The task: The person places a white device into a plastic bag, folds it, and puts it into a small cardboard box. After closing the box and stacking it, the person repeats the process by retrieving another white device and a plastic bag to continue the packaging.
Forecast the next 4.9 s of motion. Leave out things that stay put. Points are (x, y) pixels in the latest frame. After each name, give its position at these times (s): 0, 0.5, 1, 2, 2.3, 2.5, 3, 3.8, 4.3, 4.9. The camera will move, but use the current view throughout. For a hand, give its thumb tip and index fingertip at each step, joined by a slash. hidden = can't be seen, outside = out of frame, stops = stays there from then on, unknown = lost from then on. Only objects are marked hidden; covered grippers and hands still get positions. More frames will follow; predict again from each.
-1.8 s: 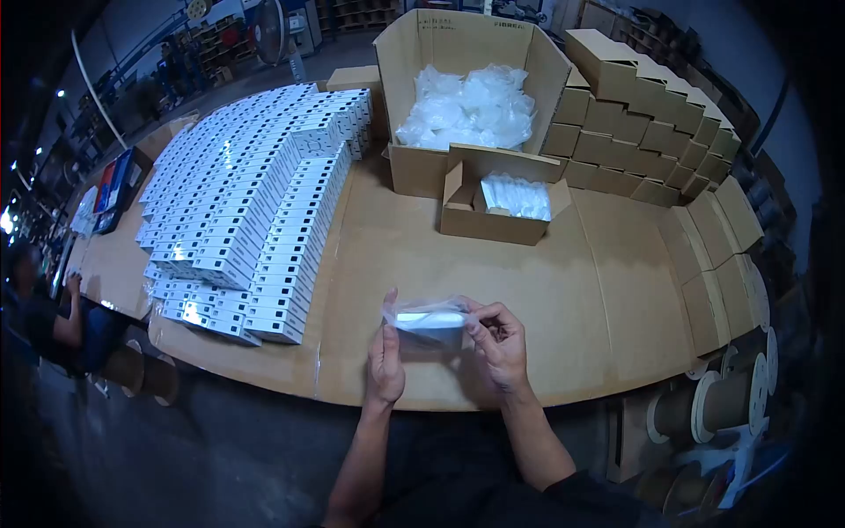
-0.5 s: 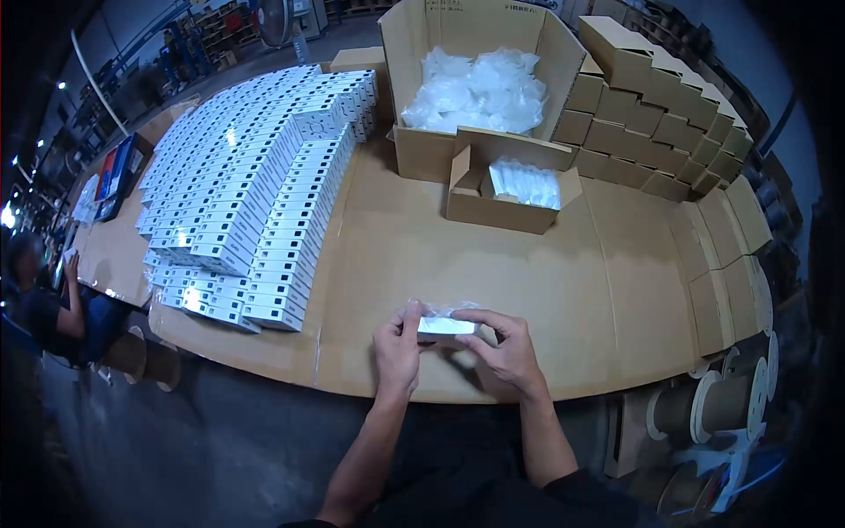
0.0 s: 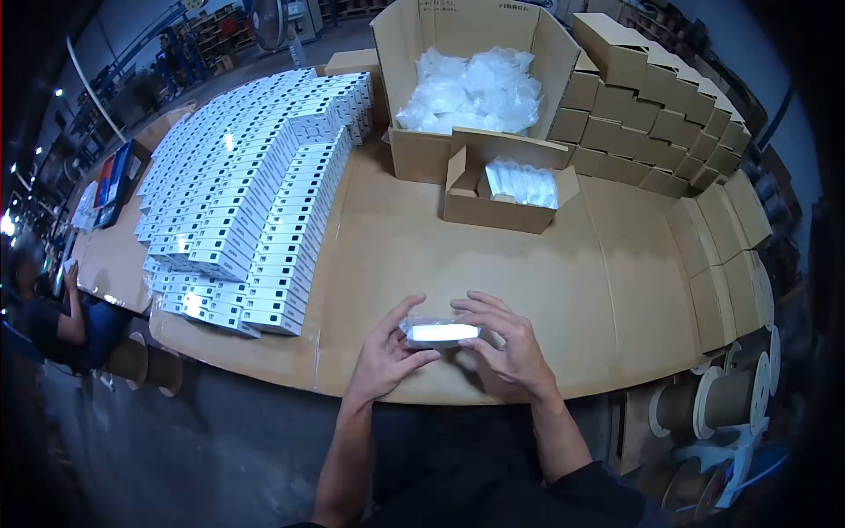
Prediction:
white device in clear plastic bag: (441, 334) (460, 276) (487, 161) (487, 176) hidden hidden hidden hidden hidden hidden
white square device: hidden hidden hidden hidden hidden hidden (319, 114) (418, 81) (501, 56) (493, 51)
clear plastic bag: hidden hidden hidden hidden hidden hidden hidden hidden (429, 63) (456, 68)
left hand: (433, 347)/(423, 298) (438, 308)/(429, 266) (450, 238)/(450, 189) (452, 245)/(447, 191) (355, 194)/(346, 157) (310, 143)/(305, 115) (303, 124)/(309, 104) (402, 120)/(406, 95) (443, 80)/(431, 72) (425, 35)/(422, 47)
right hand: (462, 344)/(460, 323) (492, 292)/(492, 277) (492, 182)/(500, 176) (483, 202)/(491, 191) (423, 165)/(422, 136) (355, 139)/(351, 114) (336, 126)/(328, 95) (428, 101)/(413, 103) (491, 65)/(487, 56) (479, 63)/(483, 80)

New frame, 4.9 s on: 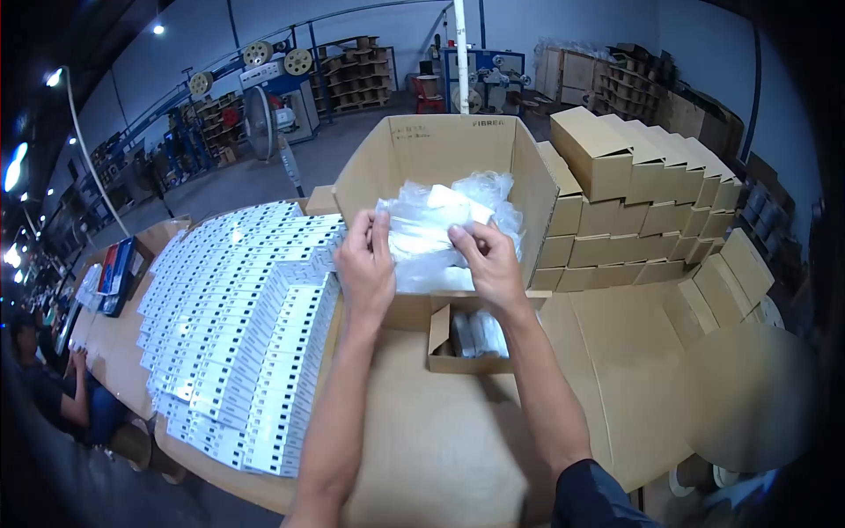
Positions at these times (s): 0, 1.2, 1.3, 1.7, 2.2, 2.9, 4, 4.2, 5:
white square device: (462, 214) (476, 485) (467, 481) (478, 477) (457, 492) (489, 471) (412, 499) (409, 497) (424, 480)
clear plastic bag: (422, 244) (429, 511) (435, 509) (432, 504) (438, 517) (426, 498) (432, 508) (428, 509) (426, 496)
left hand: (385, 212)/(386, 222) (407, 500)/(405, 492) (413, 499)/(413, 493) (409, 502)/(391, 490) (432, 498)/(426, 490) (436, 516)/(414, 484) (438, 516)/(417, 488) (436, 517)/(416, 486) (389, 489)/(404, 476)
right hand: (447, 234)/(453, 249) outside/(462, 487) (455, 517)/(460, 488) (462, 497)/(466, 490) (451, 513)/(461, 504) (486, 489)/(483, 475) (429, 489)/(420, 472) (426, 487)/(427, 469) (455, 483)/(456, 477)

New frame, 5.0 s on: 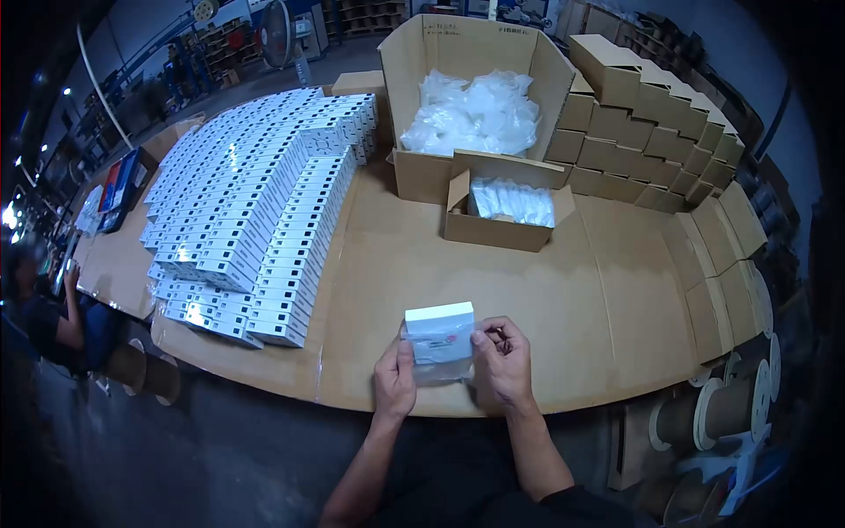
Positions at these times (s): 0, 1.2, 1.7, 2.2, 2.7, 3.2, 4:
white square device: (440, 334) (443, 351) (439, 353) (453, 350) (502, 222) (478, 179) (475, 194)
clear plastic bag: (441, 354) (443, 349) (439, 348) (451, 352) (502, 224) (478, 179) (475, 194)
left hand: (403, 343)/(417, 335) (409, 337)/(422, 338) (395, 334)/(415, 337) (438, 363)/(442, 341) (446, 248)/(449, 217) (444, 233)/(441, 200) (440, 237)/(439, 201)
right hand: (473, 336)/(474, 330) (475, 336)/(483, 307) (449, 365)/(445, 342) (470, 361)/(465, 339) (520, 238)/(531, 236) (486, 197)/(495, 193) (474, 213)/(480, 209)

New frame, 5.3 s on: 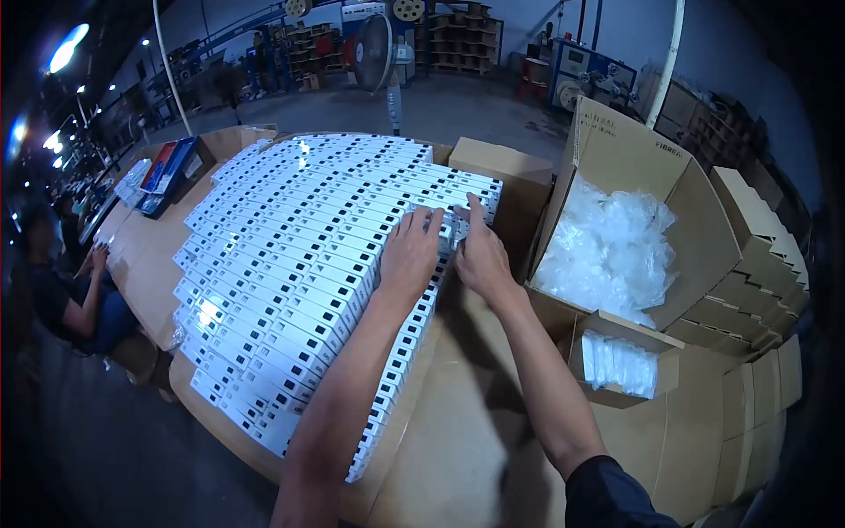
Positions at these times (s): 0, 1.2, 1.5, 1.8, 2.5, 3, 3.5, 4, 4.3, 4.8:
white square device: (449, 230) (673, 211) (682, 195) (684, 242) (580, 502) (576, 497) (580, 513) (577, 519) (571, 517) outside
clear plastic bag: hidden (586, 196) (630, 177) (663, 293) (531, 515) outside outside outside outside outside
left hand: (429, 239)/(438, 214) (578, 202)/(587, 195) (627, 177)/(623, 176) (669, 269)/(665, 265) (511, 491)/(520, 491) outside/(525, 523) (515, 522)/(514, 516) outside outside (534, 526)/(530, 510)
right hand: (467, 244)/(472, 195) (660, 228)/(655, 205) (655, 212)/(669, 181) (678, 280)/(658, 259) (560, 522)/(552, 524) (581, 500)/(565, 515) outside/(559, 524) outside outside/(559, 524) outside

